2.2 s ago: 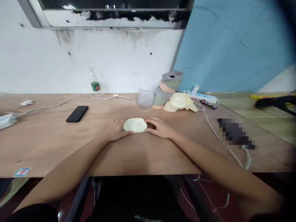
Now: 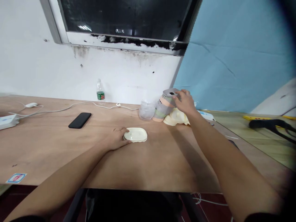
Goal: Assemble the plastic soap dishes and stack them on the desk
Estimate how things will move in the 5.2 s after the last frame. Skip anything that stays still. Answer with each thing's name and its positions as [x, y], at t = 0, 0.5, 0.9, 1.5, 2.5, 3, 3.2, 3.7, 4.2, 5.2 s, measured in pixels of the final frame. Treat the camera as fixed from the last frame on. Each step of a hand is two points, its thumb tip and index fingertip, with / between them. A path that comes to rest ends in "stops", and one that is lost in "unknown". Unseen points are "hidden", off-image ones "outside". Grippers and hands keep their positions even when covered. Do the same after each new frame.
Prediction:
gray soap dish body: [170, 95] [160, 100] [135, 127] [136, 134] [138, 135] [137, 134] [137, 134] [137, 135] [136, 134] [128, 130]
clear soap dish lid: [148, 105] [148, 105] [148, 105] [148, 105] [146, 95] [138, 127] [138, 129] [137, 130] [136, 131] [128, 126]
left hand: [131, 142]/[129, 132] [133, 141]/[129, 124] [128, 128]/[125, 118] [129, 129]/[130, 130] [129, 129]/[125, 120] [128, 127]/[127, 119] [128, 127]/[127, 123] [128, 129]/[127, 127] [131, 132]/[131, 124] [132, 140]/[131, 126]
right hand: [173, 97]/[175, 93] [173, 109]/[170, 108] [148, 128]/[145, 126] [143, 131]/[149, 139] [149, 102]/[151, 96] [147, 126]/[147, 121] [145, 126]/[144, 124] [145, 127]/[142, 127] [144, 128]/[143, 129] [150, 127]/[149, 118]

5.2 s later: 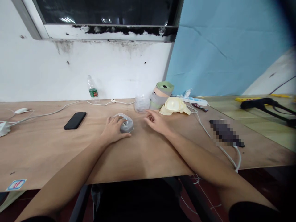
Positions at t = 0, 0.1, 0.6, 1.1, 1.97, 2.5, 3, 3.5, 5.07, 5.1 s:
gray soap dish body: [124, 125] [122, 123] [112, 114] [108, 111] [106, 109] stops
clear soap dish lid: [123, 120] [121, 119] [112, 111] [107, 108] [105, 106] stops
cream soap dish tray: hidden hidden [175, 104] [174, 104] [175, 103] [148, 111] [135, 128] stops
green soap dish body: [165, 87] [165, 87] [165, 87] [165, 87] [165, 87] [165, 87] [165, 87] [165, 84] [134, 129] [135, 128]
left hand: [129, 134]/[128, 121] [125, 129]/[124, 119] [115, 120]/[114, 112] [114, 117]/[110, 111] [116, 121]/[113, 119] [124, 122]/[121, 111] [130, 134]/[127, 130] [133, 135]/[132, 125] [126, 123]/[126, 128] [126, 123]/[126, 128]
right hand: [146, 119]/[145, 111] [156, 112]/[157, 104] [189, 103]/[190, 101] [186, 105]/[187, 104] [170, 106]/[172, 106] [159, 112]/[159, 112] [156, 106]/[157, 107] [168, 88]/[167, 86] [145, 104]/[146, 99] [145, 102]/[146, 96]

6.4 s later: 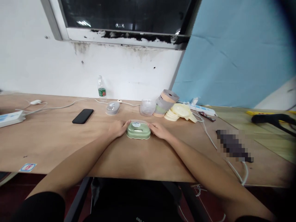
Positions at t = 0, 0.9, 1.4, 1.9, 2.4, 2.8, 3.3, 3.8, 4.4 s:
green soap dish body: [139, 131] [139, 131] [137, 129] [136, 127] [111, 100] [111, 103] stops
clear soap dish lid: [138, 126] [138, 127] [138, 125] [135, 124] [111, 98] [110, 100] stops
cream soap dish tray: hidden hidden hidden hidden [183, 109] [183, 109] [182, 110] [199, 99] [140, 129]
left hand: [131, 121]/[127, 131] [131, 123]/[128, 131] [135, 138]/[136, 122] [131, 136]/[134, 120] [115, 105]/[106, 96] [116, 103]/[103, 95] [134, 133]/[134, 126] [131, 131]/[130, 122] [133, 136]/[133, 127]
right hand: [147, 124]/[153, 132] [147, 125]/[153, 133] [148, 124]/[151, 131] [147, 124]/[149, 129] [146, 127]/[146, 128] [172, 111]/[171, 116] [186, 118]/[186, 113] [198, 109]/[201, 110] [150, 120]/[155, 123]

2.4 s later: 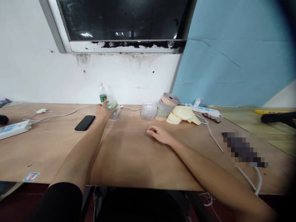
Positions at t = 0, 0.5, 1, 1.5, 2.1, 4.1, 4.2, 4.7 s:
cream soap dish tray: [183, 112] [183, 112] [184, 112] [200, 101] [141, 133] [139, 136] stops
gray soap dish body: [171, 98] [171, 98] [171, 98] [171, 98] [171, 98] hidden [140, 136] [140, 136]
clear soap dish lid: [148, 109] [148, 109] [148, 109] [148, 109] [148, 109] [147, 108] [147, 109] [150, 100]
left hand: [116, 109]/[107, 101] [117, 108]/[104, 101] [135, 138]/[135, 130] [132, 135]/[131, 126] [135, 141]/[134, 131] unknown
right hand: [148, 131]/[148, 132] [173, 114]/[172, 119] [188, 121]/[188, 115] [199, 111]/[203, 111] [151, 124]/[156, 126] [150, 110]/[151, 105] [150, 110]/[151, 106] [150, 113]/[154, 111]

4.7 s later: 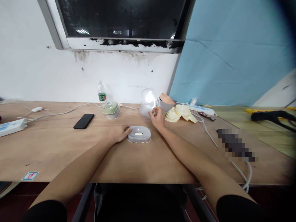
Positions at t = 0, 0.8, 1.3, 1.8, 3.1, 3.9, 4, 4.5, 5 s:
gray soap dish body: [139, 134] [139, 135] [139, 134] [139, 134] [125, 116] stops
clear soap dish lid: [150, 99] [139, 130] [139, 130] [139, 130] [125, 112] stops
cream soap dish tray: hidden hidden hidden [183, 109] [182, 110] [174, 100] [156, 109] [141, 132] [141, 133]
left hand: [132, 128]/[130, 129] [133, 128]/[124, 136] [134, 129]/[125, 137] [139, 135]/[138, 126] [129, 125]/[124, 113] [133, 125]/[129, 111] [133, 125]/[128, 110] [138, 140]/[137, 131] [138, 139]/[139, 127]
right hand: [150, 112]/[153, 109] [145, 123]/[150, 130] [145, 125]/[151, 131] unknown

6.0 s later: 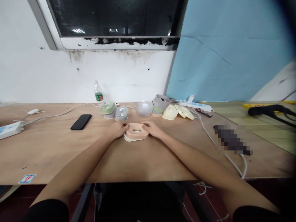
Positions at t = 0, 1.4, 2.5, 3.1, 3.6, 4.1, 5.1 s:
pink soap dish body: [137, 131] [137, 134] [137, 133] [138, 136] [139, 136] [138, 132] [122, 111]
clear soap dish lid: [145, 107] [146, 108] [137, 120] [138, 131] [138, 132] [138, 129] [121, 107]
left hand: [129, 125]/[127, 128] [131, 128]/[130, 129] [128, 123]/[124, 112] [132, 127]/[130, 131] [133, 127]/[132, 129] [134, 143]/[136, 123] [123, 116]/[117, 107]
right hand: [142, 125]/[139, 124] [149, 114]/[148, 112] [150, 118]/[150, 116] [144, 126]/[151, 130] [145, 130]/[147, 128] [144, 122]/[145, 123] [162, 112]/[162, 115]

